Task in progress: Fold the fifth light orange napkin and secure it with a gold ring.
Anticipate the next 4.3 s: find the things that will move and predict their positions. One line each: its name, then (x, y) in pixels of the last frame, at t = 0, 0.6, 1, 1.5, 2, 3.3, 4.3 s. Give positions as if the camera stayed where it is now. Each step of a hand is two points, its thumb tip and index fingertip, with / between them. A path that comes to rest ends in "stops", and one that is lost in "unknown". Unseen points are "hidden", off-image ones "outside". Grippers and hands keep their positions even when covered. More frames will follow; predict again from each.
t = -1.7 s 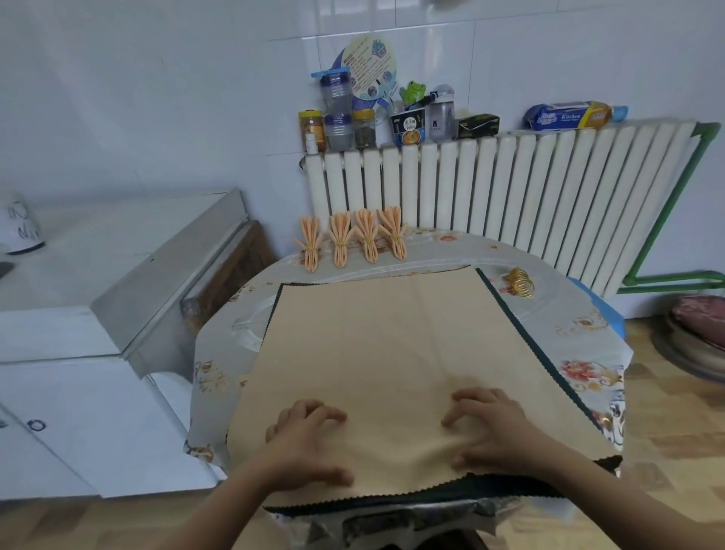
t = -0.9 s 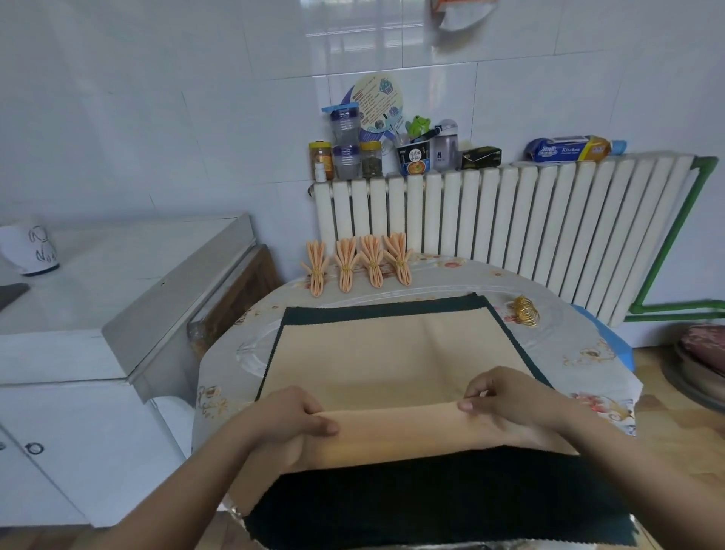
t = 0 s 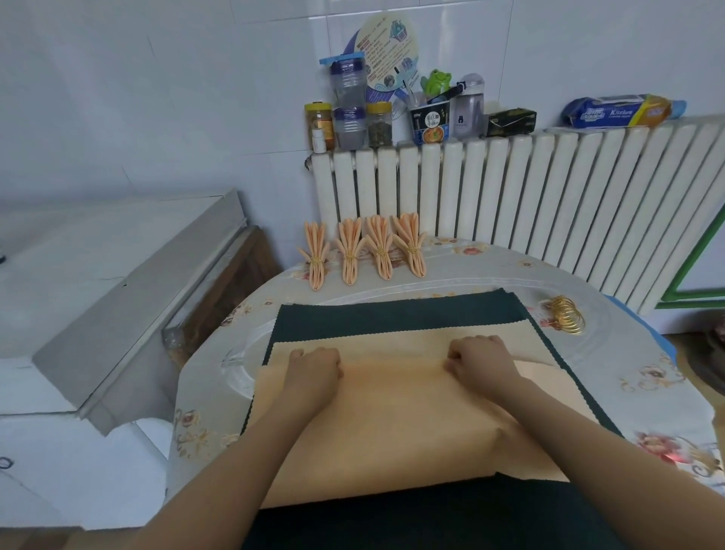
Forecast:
light orange napkin: (408, 406) (398, 387) (411, 371) (422, 387) (422, 387) (416, 391) (429, 392)
left hand: (334, 361)/(338, 367) (327, 336)/(331, 324) (399, 390)/(390, 364) (410, 421)/(397, 382) (355, 419)/(351, 381) (362, 397)/(357, 408) (342, 421)/(341, 382)
right hand: (448, 350)/(449, 355) (428, 319)/(430, 320) (418, 372)/(411, 378) (490, 408)/(494, 372) (379, 404)/(382, 372) (383, 399)/(371, 375) (389, 433)/(394, 422)

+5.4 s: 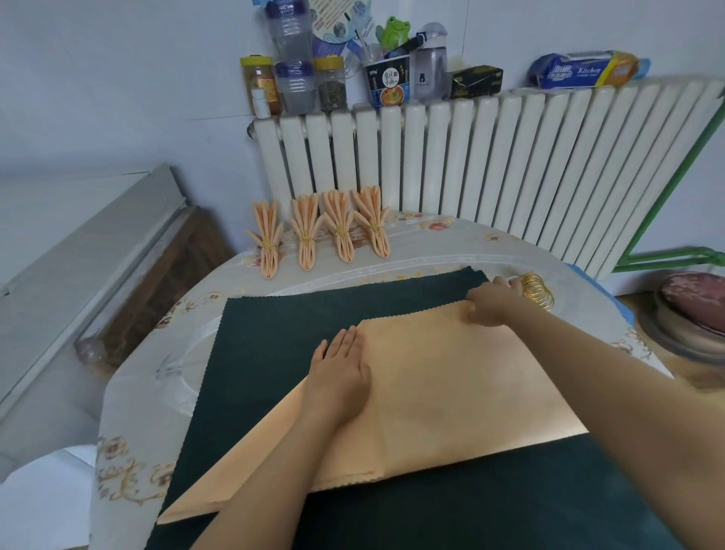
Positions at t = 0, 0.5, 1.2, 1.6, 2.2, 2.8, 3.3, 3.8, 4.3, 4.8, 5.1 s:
light orange napkin: (408, 397) (389, 414) (381, 414) (381, 415) (373, 430) (402, 403) (401, 395) (402, 396) (403, 406) (409, 413) (403, 412)
left hand: (359, 351)/(358, 322) (362, 350)/(358, 325) (383, 362)/(357, 323) (382, 360)/(359, 319) (301, 493)/(299, 486) (357, 373)/(373, 372) (340, 348)/(346, 331) (363, 358)/(359, 331) (390, 451)/(401, 439) (434, 473)/(409, 461) (421, 452)/(407, 451)
right hand: (470, 307)/(471, 306) (442, 366)/(448, 379) (371, 466)/(368, 452) (374, 481)/(378, 482) (379, 501)/(387, 486) (369, 426)/(384, 437) (369, 435)/(383, 437) (366, 431)/(367, 422) (389, 450)/(400, 445) (483, 455)/(482, 453) (490, 430)/(477, 418)

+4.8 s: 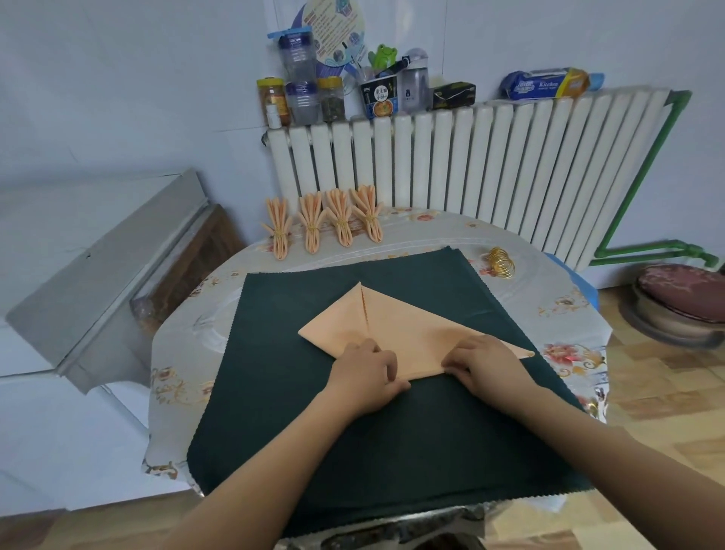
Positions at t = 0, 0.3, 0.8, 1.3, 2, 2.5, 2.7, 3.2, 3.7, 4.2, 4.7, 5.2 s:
light orange napkin: (391, 335) (386, 333) (372, 341) (365, 338) (364, 342) (362, 337) (347, 360) (351, 387) (346, 384) (342, 371) stops
left hand: (409, 378)/(392, 374) (401, 365)/(391, 367) (384, 382)/(369, 380) (376, 375)/(385, 353) (371, 365)/(381, 359) (366, 360)/(377, 363) (382, 374)/(379, 368) (357, 380)/(362, 353) (321, 394)/(340, 374) (340, 376)/(331, 401) (328, 377)/(329, 358) (339, 383)/(347, 373)
right hand: (448, 369)/(447, 368) (452, 347)/(444, 343) (397, 289)/(390, 283) (374, 300)/(372, 291) (373, 302)/(375, 301) (372, 419)/(369, 410) (408, 402)/(411, 403) (407, 395)/(394, 395) (400, 401)/(399, 401) (392, 383)/(397, 386) (394, 379)/(388, 379) (377, 372)/(381, 373)

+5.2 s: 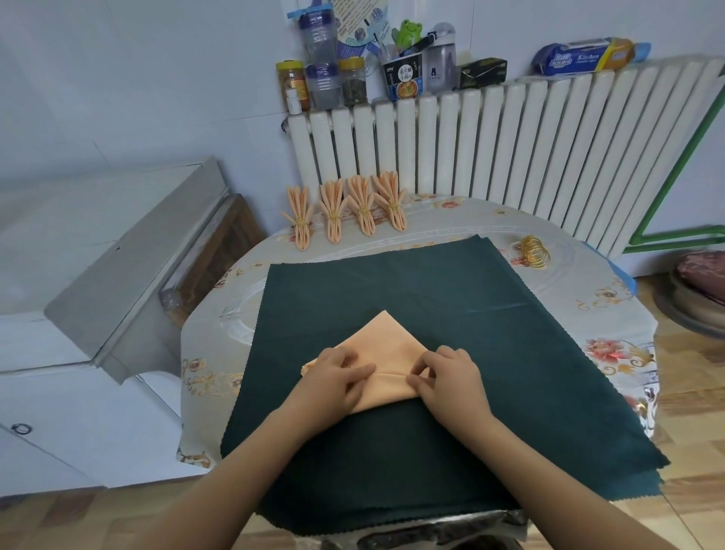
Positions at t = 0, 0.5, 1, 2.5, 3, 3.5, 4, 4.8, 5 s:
light orange napkin: (376, 365) (383, 377) (378, 381) (371, 379) (372, 385) (375, 385) (364, 376) (357, 373) (359, 371)
left hand: (369, 378)/(375, 367) (410, 339)/(428, 338) (399, 347)/(406, 348) (391, 374)/(400, 368) (394, 379)/(394, 372) (394, 378)/(392, 362) (388, 353)/(378, 354) (344, 379)/(315, 374) (346, 376)/(320, 372)
right hand: (408, 368)/(412, 368) (410, 365)/(404, 358) (419, 373)/(426, 351) (449, 407)/(434, 403) (411, 373)/(414, 373) (412, 372)/(416, 365) (420, 365)/(416, 357) (403, 365)/(395, 361) (401, 360)/(387, 349)

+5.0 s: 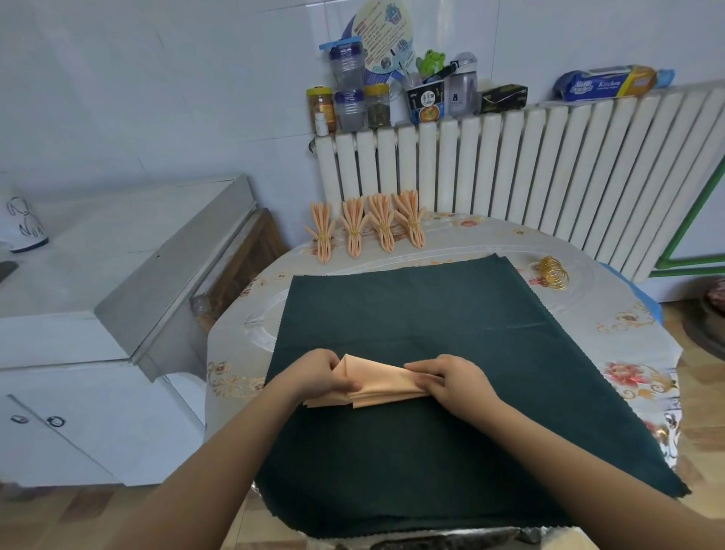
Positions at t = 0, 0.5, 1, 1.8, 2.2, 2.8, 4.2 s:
light orange napkin: (376, 382) (384, 384) (386, 365) (421, 305) (440, 282) (455, 284) (431, 340)
gold napkin ring: hidden hidden hidden hidden hidden (560, 283) (454, 348)
left hand: (363, 386)/(338, 381) (382, 395)/(381, 372) (386, 359)/(389, 345) (423, 294)/(420, 292) (441, 274)/(435, 274) (451, 274)/(447, 277) (445, 333)/(445, 333)
right hand: (417, 374)/(403, 362) (409, 399)/(407, 384) (426, 392)/(414, 359) (464, 299)/(464, 288) (540, 280)/(577, 270) (554, 280)/(570, 275) (445, 362)/(454, 340)

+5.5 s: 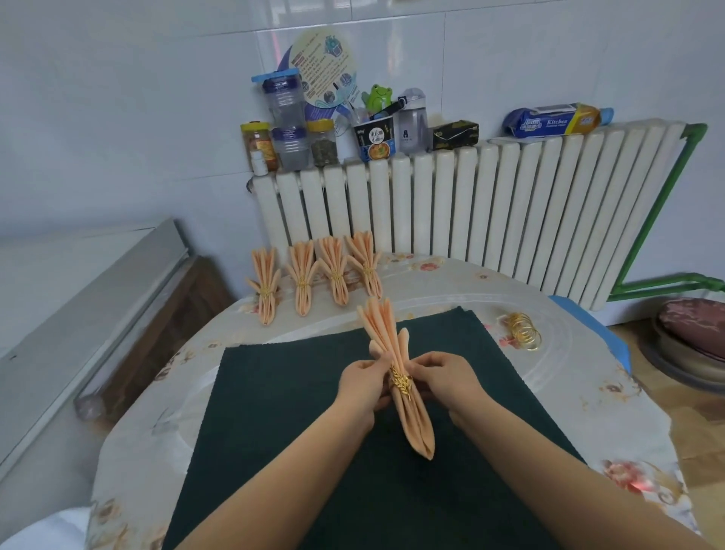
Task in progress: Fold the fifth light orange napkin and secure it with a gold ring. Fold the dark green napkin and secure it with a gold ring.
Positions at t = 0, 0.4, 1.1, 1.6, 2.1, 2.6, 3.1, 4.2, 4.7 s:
light orange napkin: (400, 380) (402, 300) (404, 259) (403, 258) (400, 253) stops
gold napkin ring: (400, 381) (404, 303) (406, 262) stops
dark green napkin: (379, 448) (379, 448) (379, 448) (379, 448) (379, 448) (379, 448) (379, 448) (388, 423) (383, 412)
left hand: (388, 356)/(391, 363) (391, 285)/(396, 287) unknown
right hand: (404, 364)/(403, 368) (409, 289)/(407, 291) (411, 251)/(410, 256) (415, 251)/(415, 252) (394, 270)/(393, 264) (406, 448)/(398, 420) outside (433, 541)/outside (439, 508)/(453, 516)

